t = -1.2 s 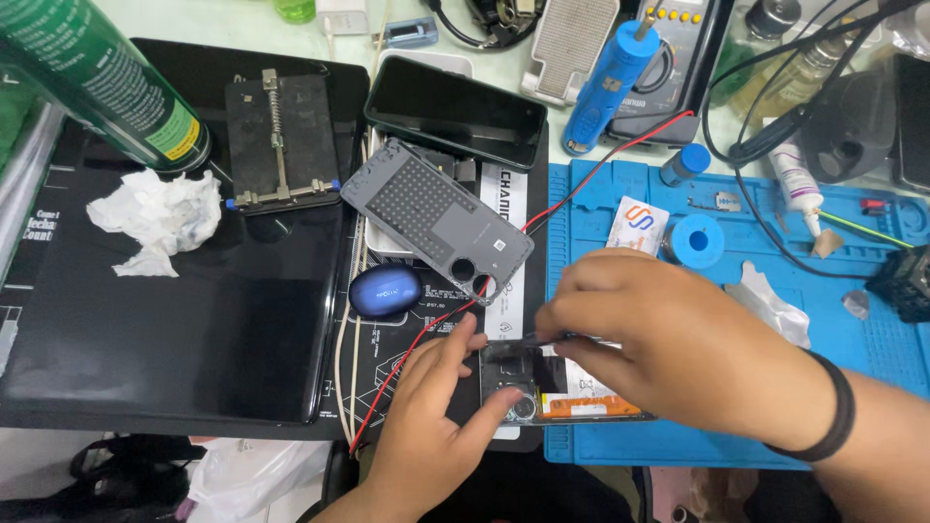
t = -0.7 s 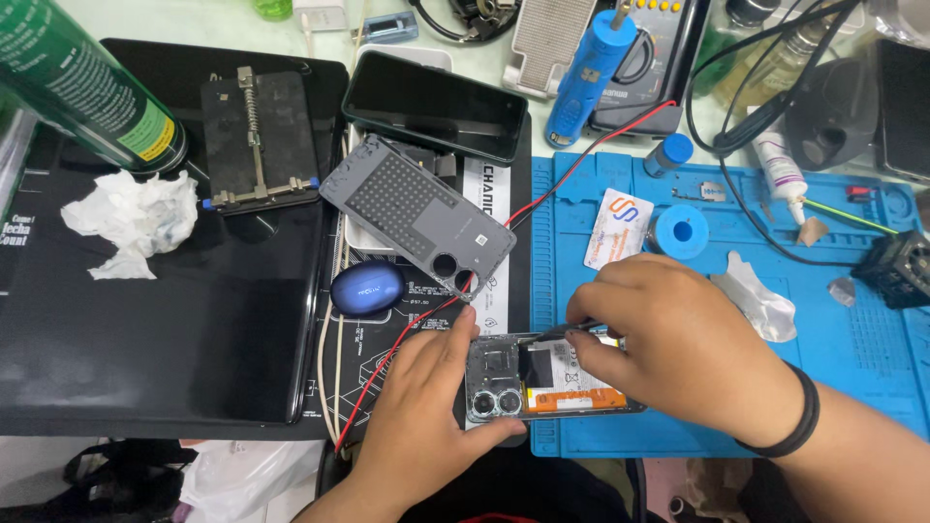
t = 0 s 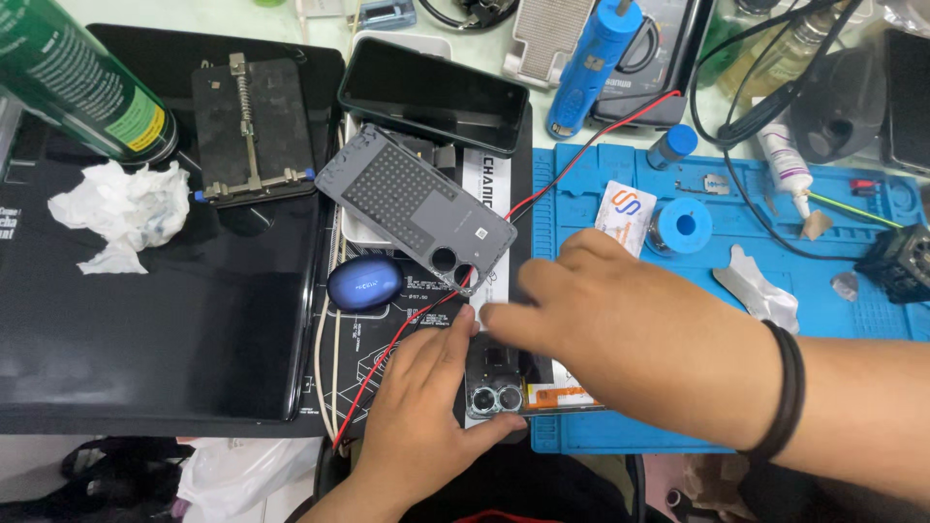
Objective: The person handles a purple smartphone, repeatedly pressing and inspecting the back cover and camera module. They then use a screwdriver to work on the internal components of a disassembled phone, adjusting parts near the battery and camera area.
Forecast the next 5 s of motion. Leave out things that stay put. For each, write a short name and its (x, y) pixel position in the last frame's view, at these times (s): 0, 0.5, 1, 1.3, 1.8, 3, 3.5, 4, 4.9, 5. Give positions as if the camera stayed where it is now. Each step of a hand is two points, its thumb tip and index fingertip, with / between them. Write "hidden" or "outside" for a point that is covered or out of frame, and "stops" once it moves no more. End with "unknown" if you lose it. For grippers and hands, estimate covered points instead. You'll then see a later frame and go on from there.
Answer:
slim metal precision screwdriver: hidden hidden (584, 340) (692, 297) (752, 291) hidden hidden hidden (597, 369) (596, 368)
left hand: (518, 423)/(463, 306) (520, 423)/(473, 311) (512, 384)/(500, 348) (543, 322)/(538, 310) (576, 204)/(586, 193) (524, 431)/(500, 336) (522, 429)/(499, 346) (518, 427)/(499, 344) (533, 426)/(516, 345) (539, 435)/(520, 342)
right hand: (578, 349)/(516, 320) (552, 363)/(522, 322) (611, 359)/(605, 335) (710, 322)/(716, 297) (768, 310)/(779, 288) (566, 392)/(575, 371) (548, 408)/(532, 372) (577, 398)/(528, 362) (613, 392)/(611, 367) (607, 395)/(608, 370)

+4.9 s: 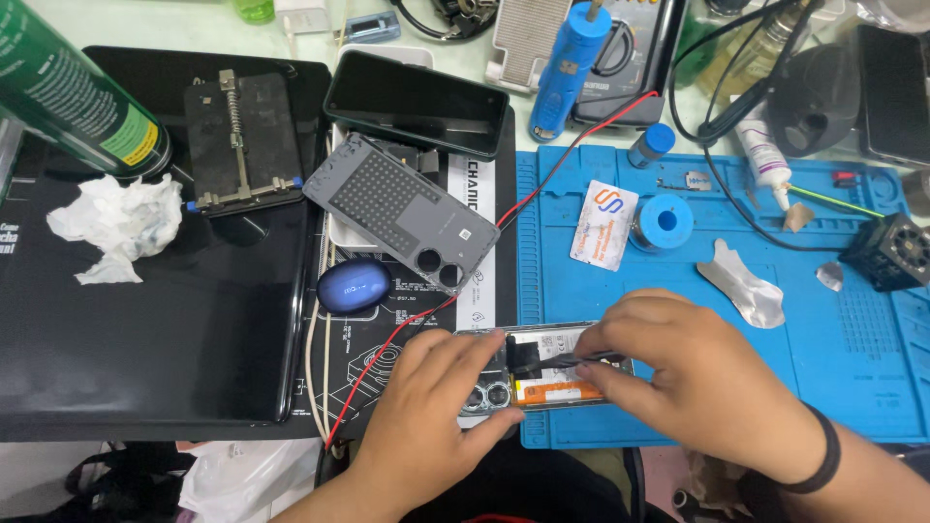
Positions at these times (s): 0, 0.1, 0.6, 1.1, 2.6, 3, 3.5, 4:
slim metal precision screwdriver: (574, 359) (573, 358) (572, 359) (561, 355) (686, 323) (693, 317) (677, 315) (671, 316)
left hand: (515, 417)/(496, 339) (521, 426)/(500, 335) (522, 421)/(494, 333) (517, 416)/(487, 333) (602, 282)/(620, 217) (577, 183)/(600, 161) (580, 214)/(610, 177) (536, 321)/(533, 270)
right hand: (590, 380)/(587, 356) (584, 384)/(585, 359) (584, 373)/(588, 353) (572, 340)/(584, 342) (722, 328)/(711, 327) (729, 325)/(722, 324) (709, 319)/(702, 321) (701, 318)/(699, 323)

